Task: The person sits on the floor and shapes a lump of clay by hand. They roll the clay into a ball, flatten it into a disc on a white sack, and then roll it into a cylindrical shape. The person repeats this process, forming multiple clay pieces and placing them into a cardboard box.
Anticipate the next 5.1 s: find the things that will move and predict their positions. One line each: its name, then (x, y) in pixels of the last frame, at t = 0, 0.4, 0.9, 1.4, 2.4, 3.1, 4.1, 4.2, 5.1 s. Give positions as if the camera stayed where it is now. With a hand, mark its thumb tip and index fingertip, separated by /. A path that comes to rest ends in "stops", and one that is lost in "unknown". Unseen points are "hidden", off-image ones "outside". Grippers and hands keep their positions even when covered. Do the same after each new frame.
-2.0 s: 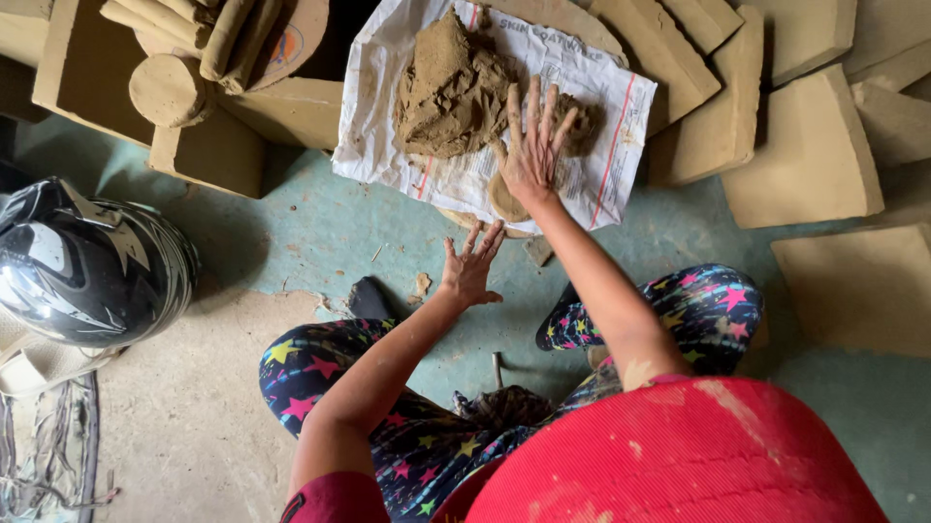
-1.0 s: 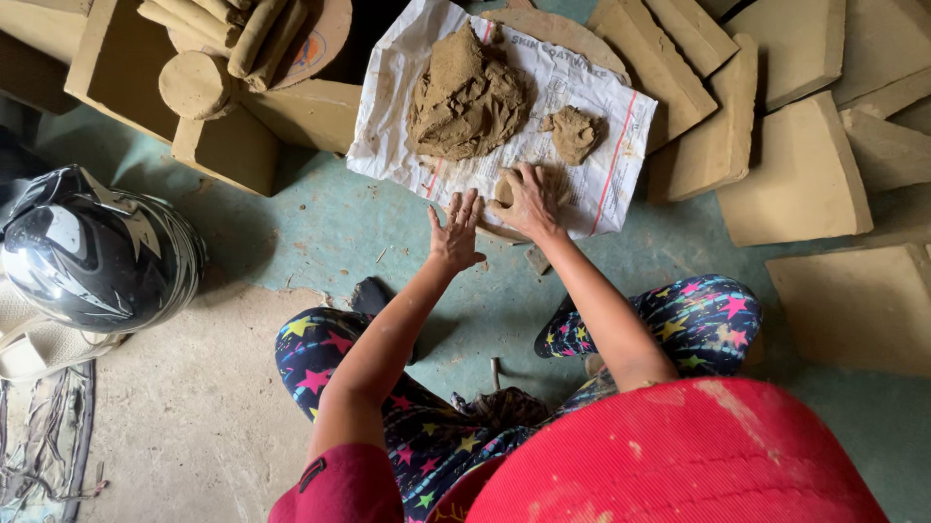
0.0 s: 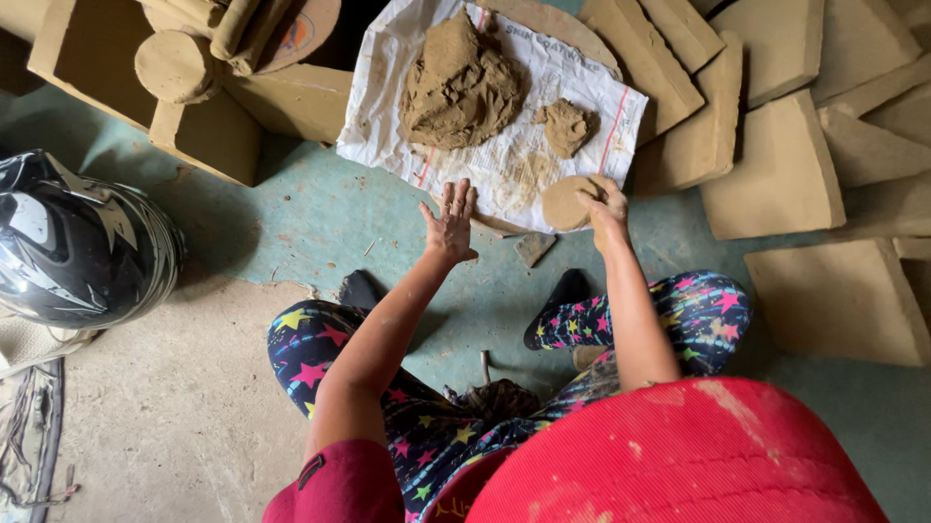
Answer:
flat clay disc: (570, 202) (520, 178) (515, 191) (515, 191) (516, 192) (511, 188) (517, 182) (521, 179) (534, 178)
right hand: (580, 196)/(589, 174) (531, 173)/(540, 154) (513, 137)/(541, 81) (506, 120)/(543, 79) (470, 174)/(503, 118) (470, 157)/(503, 108) (494, 207)/(510, 161) (498, 200)/(518, 159) (546, 184)/(559, 150)

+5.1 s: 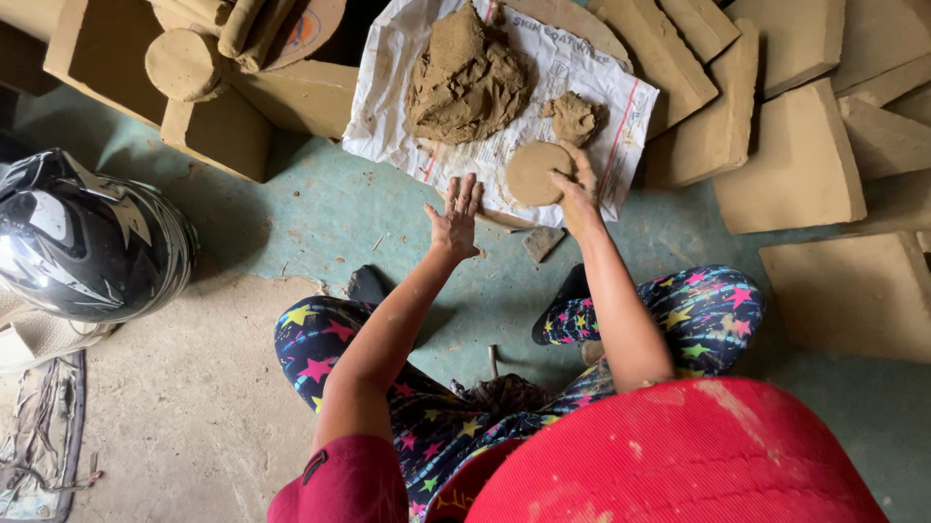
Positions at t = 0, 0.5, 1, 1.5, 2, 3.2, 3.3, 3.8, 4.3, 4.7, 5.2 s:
flat clay disc: (538, 173) (523, 179) (523, 184) (522, 185) (528, 183) (526, 185) (525, 184) (529, 186) (532, 194) (541, 187) (531, 168)
right hand: (550, 178)/(563, 144) (515, 169)/(540, 143) (487, 200)/(521, 142) (492, 172)/(526, 142) (569, 145)/(568, 121) (500, 151)/(537, 103) (493, 160)/(524, 110) (509, 166)/(517, 150) (539, 199)/(526, 168) (556, 180)/(556, 155) (550, 166)/(545, 159)

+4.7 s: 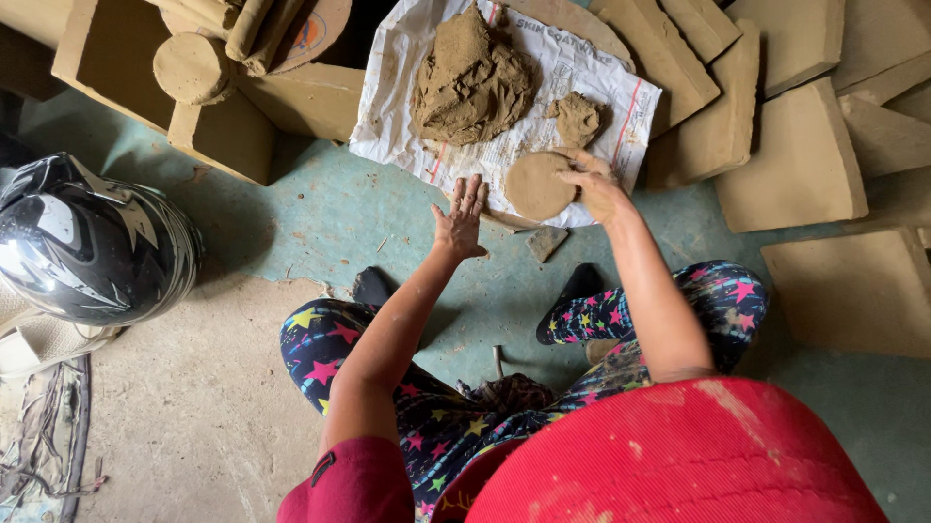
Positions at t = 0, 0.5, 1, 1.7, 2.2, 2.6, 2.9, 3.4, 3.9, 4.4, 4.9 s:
flat clay disc: (540, 185) (530, 165) (513, 144) (235, 111) (181, 77) (217, 67) stops
small clay lump: (577, 119) (577, 119) (577, 119) (577, 119) (577, 119) (577, 119) (577, 119) (590, 124) (652, 98) (519, 188) (510, 194)
left hand: (488, 258)/(484, 183) (490, 259)/(486, 185) (505, 308)/(510, 258) (541, 276)/(538, 248) (529, 268)/(525, 244) (524, 266)/(518, 248) (542, 287)/(535, 265) (537, 256)/(536, 203) (529, 250)/(527, 197) (506, 162)/(522, 155) (486, 165)/(497, 136)
right hand: (555, 177)/(555, 152) (549, 163)/(544, 157) (531, 141)/(525, 126) (225, 91)/(223, 68) (168, 63)/(174, 36) (208, 67)/(209, 39) (423, 181)/(417, 161) (577, 142)/(614, 95) (644, 80)/(665, 64) (517, 227)/(537, 147) (513, 231)/(533, 167)

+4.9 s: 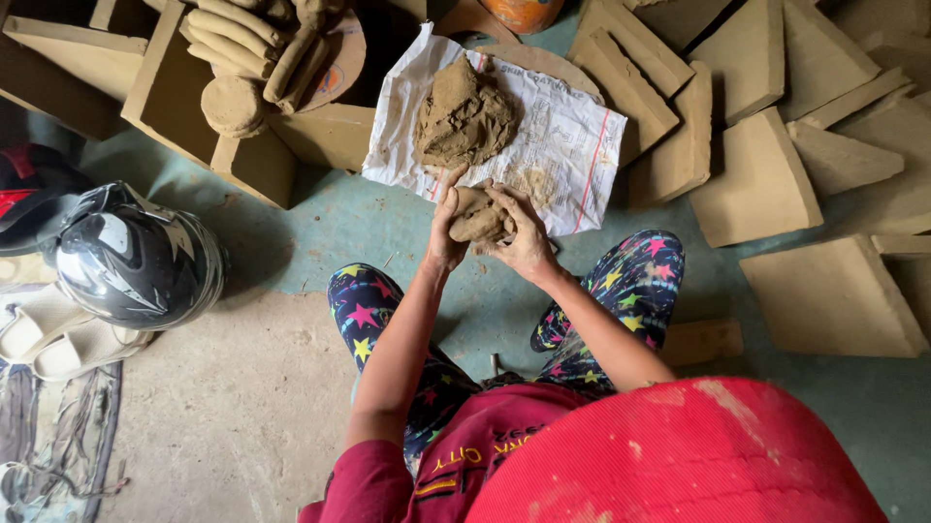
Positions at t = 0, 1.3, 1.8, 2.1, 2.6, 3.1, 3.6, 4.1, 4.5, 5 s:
small clay lump: (479, 218) (630, 168) (460, 208) (446, 222) (462, 220) (474, 220) (489, 235) (474, 225) (464, 237) (479, 243)
left hand: (451, 190)/(464, 166) (373, 184)/(391, 155) (453, 210)/(455, 165) (394, 189)/(439, 168) (438, 190)/(468, 188) (475, 200)/(471, 187) (440, 198)/(474, 177) (477, 215)/(485, 209) (417, 201)/(456, 182) (446, 205)/(476, 195)
right hand: (477, 249)/(491, 191) (613, 229)/(643, 171) (456, 198)/(471, 142) (411, 238)/(426, 207) (442, 220)/(437, 186) (462, 174)/(473, 140) (486, 213)/(478, 216) (454, 214)/(479, 170) (453, 246)/(458, 207) (468, 241)/(483, 217)

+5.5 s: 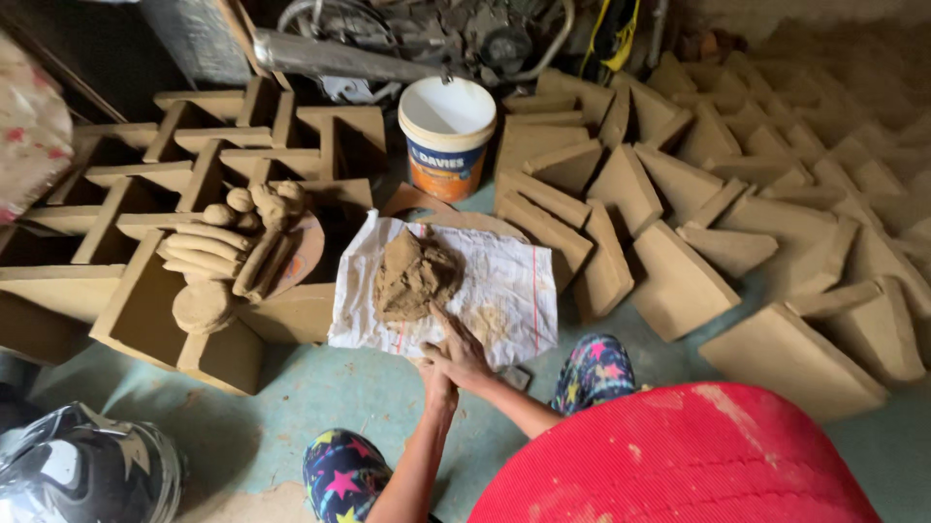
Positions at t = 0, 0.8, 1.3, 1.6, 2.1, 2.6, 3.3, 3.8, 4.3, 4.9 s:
small clay lump: (444, 359) (458, 358) (456, 368) (469, 358) (461, 354) (449, 368) (462, 389) (460, 354) (458, 354) (448, 357)
left hand: (443, 341)/(455, 339) (438, 339)/(456, 330) (423, 346)/(453, 327) (429, 339)/(452, 319) (452, 345)/(467, 335) (428, 336)/(457, 320) (417, 345)/(456, 318) (441, 334)/(457, 337) (423, 326)/(449, 316) (433, 331)/(449, 335)
right hand: (432, 343)/(436, 308) (444, 345)/(454, 316) (450, 351)/(449, 331) (455, 359)/(460, 353) (439, 334)/(455, 293) (445, 392)/(447, 333) (438, 406)/(441, 379) (484, 308)/(488, 265) (459, 375)/(443, 327) (449, 377)/(441, 343)

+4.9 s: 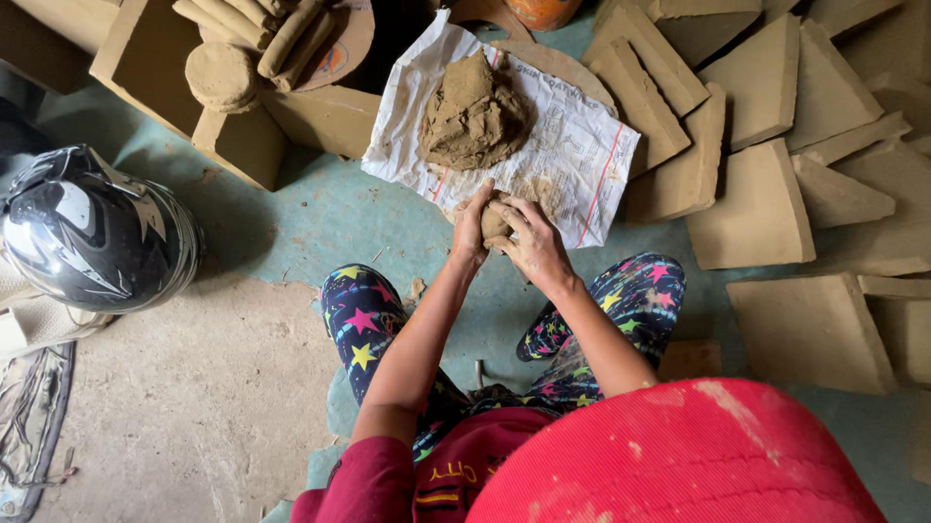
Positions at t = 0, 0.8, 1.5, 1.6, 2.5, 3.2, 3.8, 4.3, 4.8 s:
small clay lump: (496, 221) (487, 202) (508, 215) (505, 220) (492, 234) (512, 220) (539, 219) (649, 180) (530, 212)
left hand: (486, 185)/(501, 195) (483, 189)/(475, 181) (495, 199)/(500, 185) (491, 202)/(505, 187) (470, 195)/(513, 187) (489, 182)/(525, 179) (501, 199)/(515, 189) (521, 277)/(520, 232) (510, 298)/(508, 245)
right hand: (493, 243)/(497, 204) (649, 175)/(706, 173) (515, 163)/(512, 121) (489, 189)/(498, 142) (473, 250)/(483, 189) (524, 212)/(529, 153) (536, 222)/(555, 198) (613, 184)/(687, 169) (557, 137)/(603, 98)

